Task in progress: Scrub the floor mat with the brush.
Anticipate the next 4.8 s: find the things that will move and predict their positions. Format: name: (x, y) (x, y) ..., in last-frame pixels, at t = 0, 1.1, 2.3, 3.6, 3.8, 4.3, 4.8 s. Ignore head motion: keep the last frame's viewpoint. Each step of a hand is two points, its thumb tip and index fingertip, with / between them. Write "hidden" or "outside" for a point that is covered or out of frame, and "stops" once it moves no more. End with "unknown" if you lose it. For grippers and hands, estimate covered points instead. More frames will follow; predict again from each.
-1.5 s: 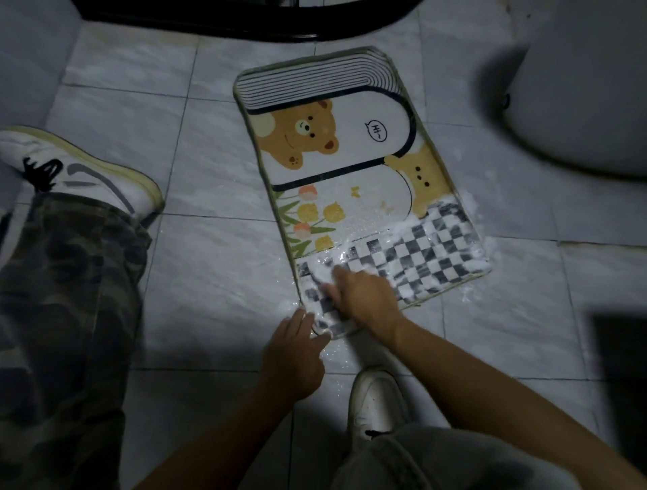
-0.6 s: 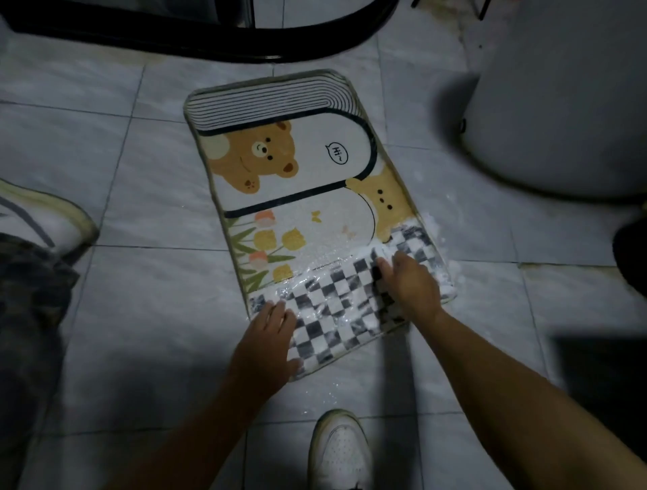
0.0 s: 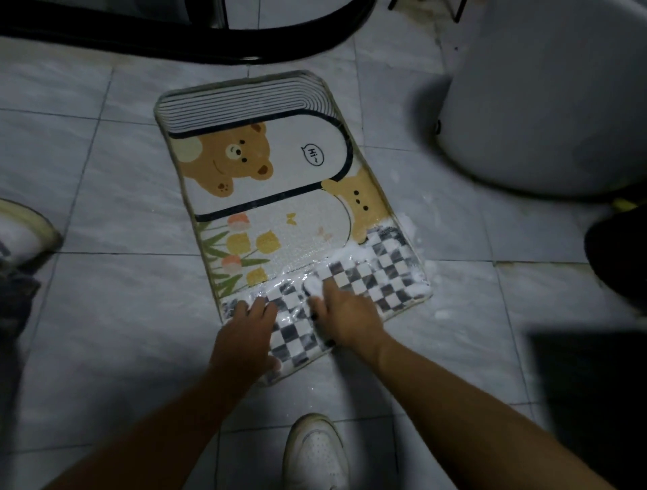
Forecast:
small white scrub brush: (316, 288) (340, 272) (328, 284) (344, 322) (413, 285) (417, 286) (408, 288)
left hand: (287, 358)/(278, 302) (286, 354)/(293, 281) (291, 357)/(289, 279) (288, 356)/(291, 279) stops
right hand: (314, 295)/(324, 295) (340, 278)/(350, 273) (323, 289)/(334, 289) (341, 326)/(348, 319) (405, 284)/(412, 298) (407, 288)/(413, 301) (401, 291)/(409, 301)

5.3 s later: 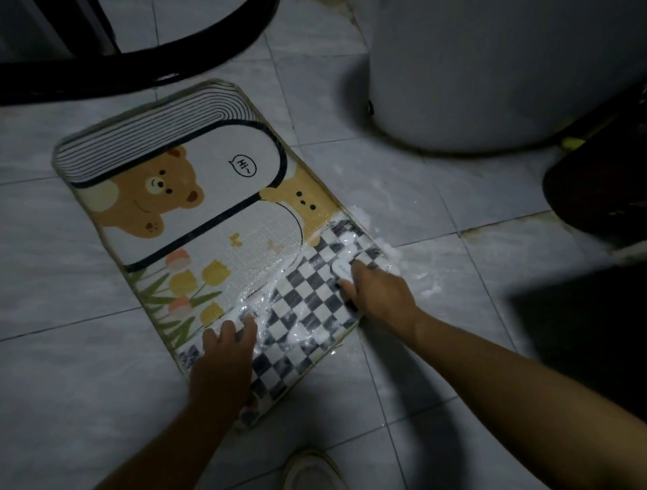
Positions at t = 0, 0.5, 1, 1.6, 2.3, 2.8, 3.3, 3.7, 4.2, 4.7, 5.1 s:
small white scrub brush: (345, 270) (347, 245) (345, 226) (343, 248) (380, 256) (374, 264) (354, 302) (358, 304) (332, 293) (308, 307) (305, 302)
left hand: (258, 383)/(246, 306) (262, 391)/(249, 309) (264, 387)/(249, 305) (254, 380)/(244, 304) (260, 385)/(245, 305) (263, 390)/(248, 309) (266, 393)/(245, 308) (267, 396)/(246, 308) (268, 389)/(247, 306) (268, 392)/(247, 306) (263, 394)/(249, 306)
right hand: (343, 275)/(356, 275) (345, 252)/(358, 251) (342, 230)/(356, 232) (338, 255)/(349, 260) (371, 258)/(386, 268) (366, 268)/(379, 278) (352, 311)/(364, 312) (357, 315)/(366, 315) (329, 299)/(340, 299) (307, 316)/(317, 307) (308, 310)/(318, 303)

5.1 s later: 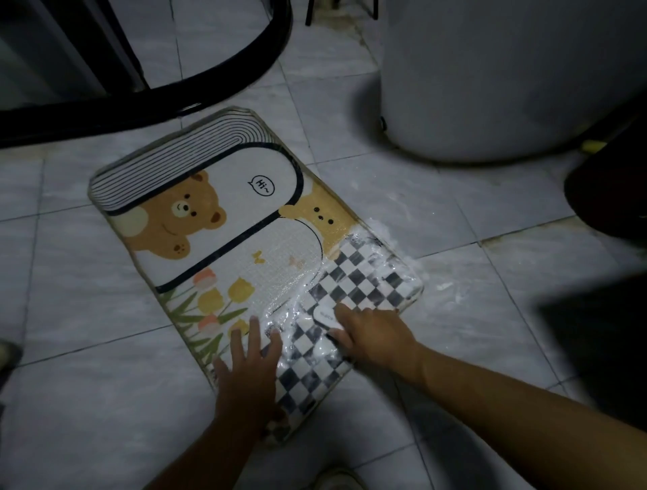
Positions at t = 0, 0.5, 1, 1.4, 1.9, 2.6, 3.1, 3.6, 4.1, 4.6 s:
small white scrub brush: (328, 317) (346, 271) (372, 237) (377, 243) (365, 250) (356, 268) (364, 253) (366, 254) (323, 301) (300, 305)
left hand: (289, 411)/(273, 322) (286, 414)/(272, 326) (285, 413)/(272, 324) (287, 413)/(277, 319) (288, 413)/(276, 318) (283, 408)/(277, 318) (281, 409)/(277, 317) (283, 410)/(278, 316) (293, 403)/(277, 345) (290, 412)/(273, 356)
right hand: (331, 325)/(341, 318) (342, 281)/(354, 278) (368, 241)/(384, 246) (373, 248)/(389, 251) (361, 259)/(374, 264) (356, 273)/(369, 278) (361, 259)/(374, 266) (363, 258)/(376, 265) (322, 310)/(332, 310) (298, 316)/(307, 317)

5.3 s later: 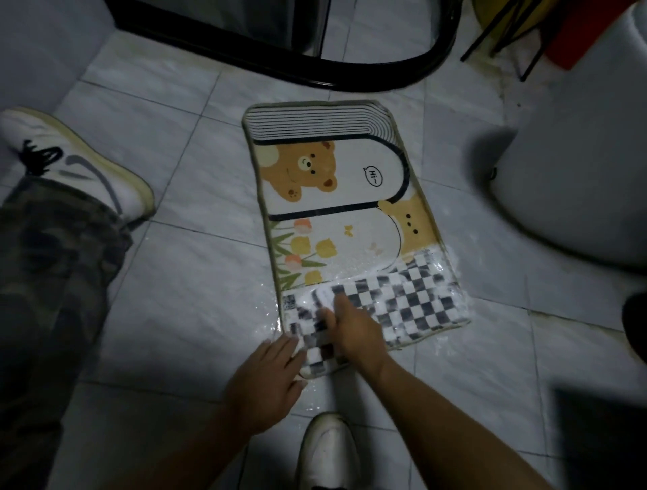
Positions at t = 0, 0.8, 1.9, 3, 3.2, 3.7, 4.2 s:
small white scrub brush: (327, 299) (301, 324) (364, 336) (317, 363) (315, 353) (348, 323) (369, 296)
left hand: (305, 383)/(305, 356) (299, 399)/(298, 370) (300, 404)/(298, 369) (295, 416)/(296, 383) (291, 419)/(295, 380) (314, 363)/(305, 362) (314, 378)/(318, 333)
right hand: (327, 307)/(337, 314) (299, 334)/(307, 337) (360, 347)/(365, 352) (317, 372)/(328, 363) (316, 359)/(327, 351) (344, 330)/(349, 335) (365, 301)/(372, 305)

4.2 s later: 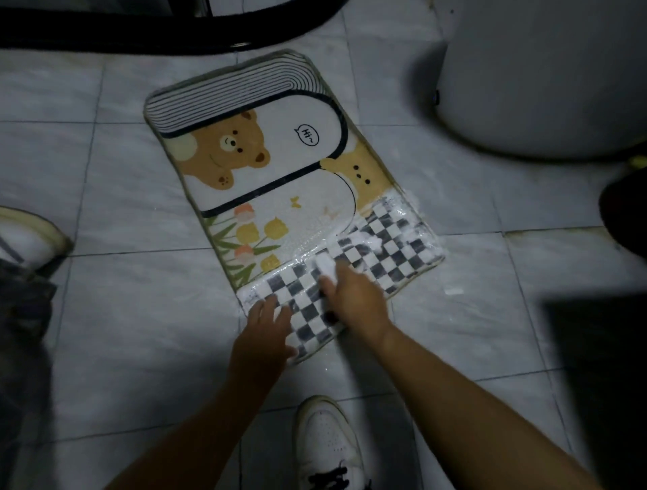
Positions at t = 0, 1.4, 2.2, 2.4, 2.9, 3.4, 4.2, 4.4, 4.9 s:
small white scrub brush: (328, 268) (361, 302) (417, 254) (358, 284) (376, 239) (415, 208) (439, 247) (413, 266) (435, 251)
left hand: (294, 366)/(287, 320) (331, 343)/(301, 307) (333, 345)/(306, 304) (339, 336)/(318, 286) (332, 314)/(338, 258) (334, 313)/(339, 259) (329, 322)/(337, 260) (328, 321)/(337, 259) (333, 324)/(338, 260)
right hand: (324, 274)/(334, 276) (362, 309)/(370, 309) (414, 257)/(425, 266) (362, 293)/(370, 292) (379, 245)/(390, 247) (410, 207)/(420, 220) (438, 250)/(446, 259) (414, 271)/(423, 275) (430, 257)/(437, 267)

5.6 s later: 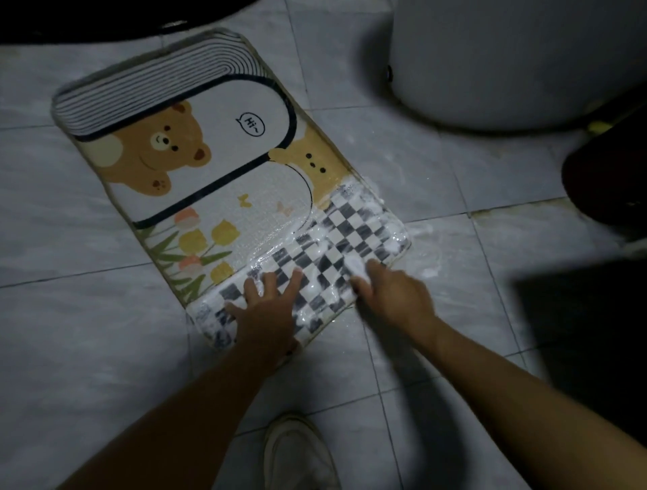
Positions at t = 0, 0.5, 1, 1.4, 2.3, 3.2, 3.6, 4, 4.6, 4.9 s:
small white scrub brush: (357, 268) (383, 225) (374, 209) (364, 200) (364, 218) (330, 258) (321, 291) (271, 305) (290, 266) (282, 276)
left hand: (298, 328)/(294, 262) (294, 328)/(294, 263) (294, 321)/(295, 259) (298, 318)/(296, 258) (272, 371)/(263, 309) (240, 385)/(232, 347) (241, 401)/(238, 363) stops
right hand: (353, 274)/(364, 280) (378, 228)/(389, 240) (370, 213)/(385, 220) (356, 207)/(374, 215) (356, 223)/(372, 230) (334, 277)/(343, 274) (312, 303)/(329, 314) (271, 319)/(288, 324) (285, 270)/(307, 280) (275, 291)/(298, 290)

